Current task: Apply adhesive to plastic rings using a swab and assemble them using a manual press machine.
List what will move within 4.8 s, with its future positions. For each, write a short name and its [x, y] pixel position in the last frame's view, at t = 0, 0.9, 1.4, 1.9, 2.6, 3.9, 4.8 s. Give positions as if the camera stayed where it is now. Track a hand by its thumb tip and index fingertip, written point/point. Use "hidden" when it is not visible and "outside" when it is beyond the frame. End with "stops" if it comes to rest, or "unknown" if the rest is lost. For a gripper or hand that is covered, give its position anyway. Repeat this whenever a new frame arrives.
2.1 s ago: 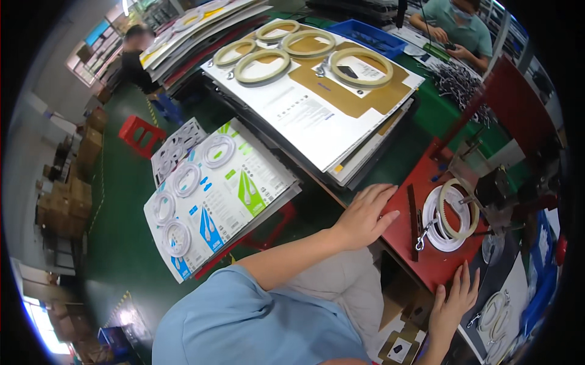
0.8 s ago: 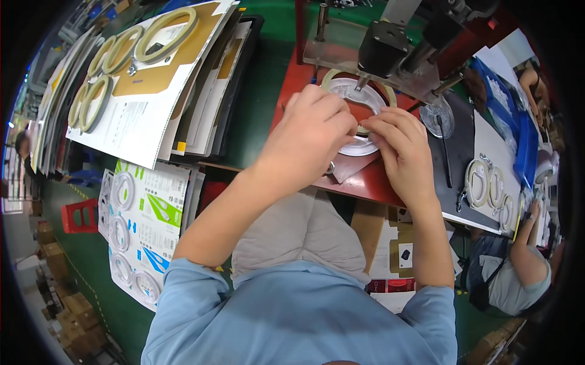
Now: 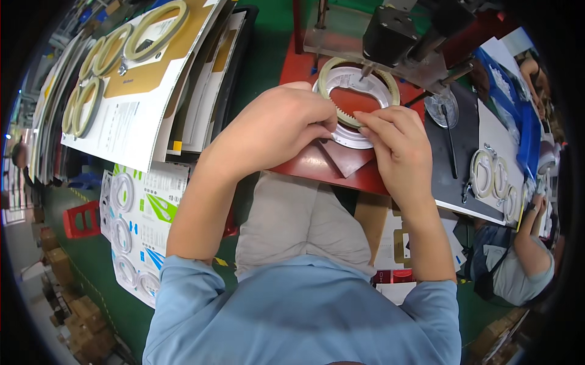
beige toothed ring with metal clasp: [358, 92] [364, 100] [357, 103] [359, 104] [356, 106] [355, 165] [500, 140]
white plastic ring housing: [353, 109] [353, 109] [353, 109] [353, 109] [353, 109] [357, 164] [499, 140]
left hand: [323, 131]/[324, 124] [313, 151]/[332, 131] [318, 119]/[317, 103] [325, 91]/[330, 81] [326, 93]/[333, 85] [314, 181]/[315, 146] [349, 228]/[353, 216]
right hand: [368, 133]/[362, 117] [364, 141]/[359, 125] [353, 141]/[348, 125] [356, 147]/[344, 126] [356, 102]/[379, 74] unknown

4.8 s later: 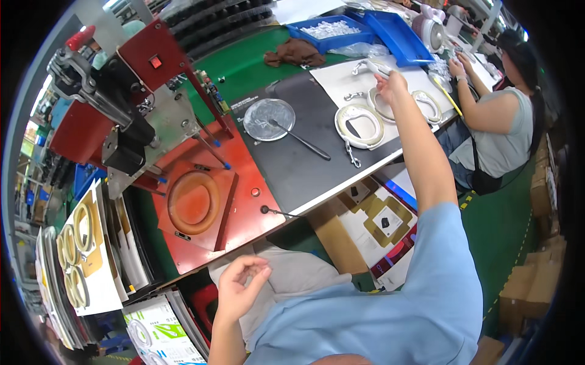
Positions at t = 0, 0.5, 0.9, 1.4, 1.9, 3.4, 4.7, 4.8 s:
white plastic ring housing: [139, 334] [139, 334] [138, 335] [140, 332] [162, 270] [195, 201] stops
beige toothed ring with metal clasp: [84, 227] [84, 227] [84, 227] [84, 227] hidden [108, 229] [232, 246] [230, 243]
left hand: [269, 272]/[265, 262] [237, 293]/[235, 290] [155, 340]/[149, 339] [148, 336]/[138, 330] [192, 286]/[179, 276] [92, 243]/[87, 242] [216, 275]/[208, 259] [213, 273]/[205, 257]
right hand: [388, 71]/[381, 72] [389, 90]/[376, 86] [276, 277]/[279, 285] [250, 290]/[252, 293] [227, 258]/[222, 260] [234, 275]/[222, 266] [293, 136]/[297, 133] [301, 128]/[309, 123]

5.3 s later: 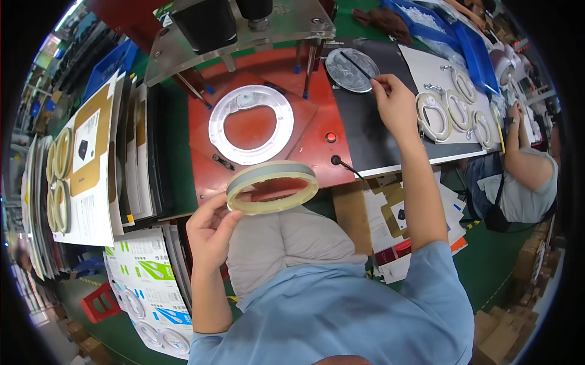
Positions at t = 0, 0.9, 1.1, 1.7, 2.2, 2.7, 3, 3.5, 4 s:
beige toothed ring with metal clasp: [271, 187] [277, 201] [277, 216] [292, 229] [274, 250] [295, 243] [265, 227] [257, 193] [272, 130]
black brush swab with white tip: [362, 70] [370, 85] [385, 79] [316, 175] [307, 195] [356, 252] [398, 96] [375, 92] [353, 110]
left hand: [240, 213]/[233, 190] [238, 224]/[231, 200] [224, 225]/[223, 202] [222, 225]/[224, 202] [204, 239]/[202, 225] [267, 254]/[279, 257] [226, 257]/[230, 236] [209, 212]/[202, 188] [236, 138]/[221, 138]
right hand: [373, 81]/[377, 81] [384, 93]/[385, 92] [402, 94]/[398, 94] [364, 177]/[353, 161] [380, 199]/[363, 180] [403, 231]/[394, 218] [424, 117]/[404, 114] [382, 107]/[387, 100] [250, 173]/[246, 146]

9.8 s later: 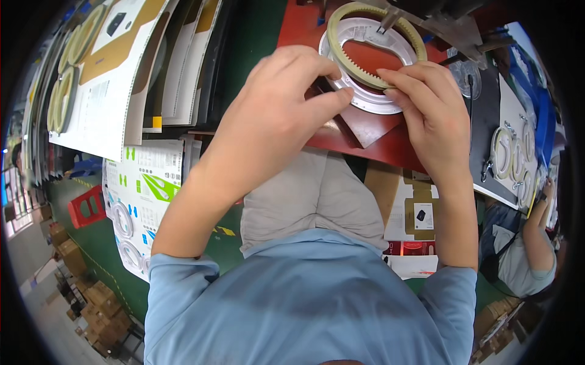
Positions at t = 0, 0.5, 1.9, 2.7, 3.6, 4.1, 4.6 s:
beige toothed ring with metal clasp: [376, 47] [385, 56] [375, 66] stops
left hand: [326, 106]/[340, 92] [328, 111]/[346, 87] [336, 54]/[343, 45] [339, 54]/[332, 31] [345, 59]/[339, 34] [347, 58]/[344, 30] [347, 51]/[344, 28]
right hand: [395, 93]/[389, 75] [390, 104]/[385, 87] [398, 76]/[406, 54] [415, 61]/[418, 55] [420, 62]/[422, 50] [417, 60]/[416, 47] [420, 51]/[419, 41]

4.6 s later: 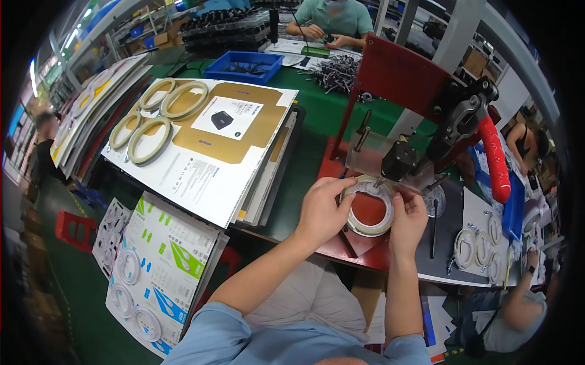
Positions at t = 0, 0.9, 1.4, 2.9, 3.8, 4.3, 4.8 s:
left hand: [352, 197]/[353, 181] [347, 195]/[349, 182] [351, 187]/[356, 177] [343, 227]/[345, 218] [343, 227]/[345, 217] [342, 224]/[345, 214] [339, 222]/[346, 214]
right hand: [397, 193]/[397, 185] [392, 193]/[392, 184] [393, 194]/[386, 181] [390, 191]/[390, 179] [377, 229]/[373, 213] [372, 231]/[378, 221] [372, 228]/[378, 219]

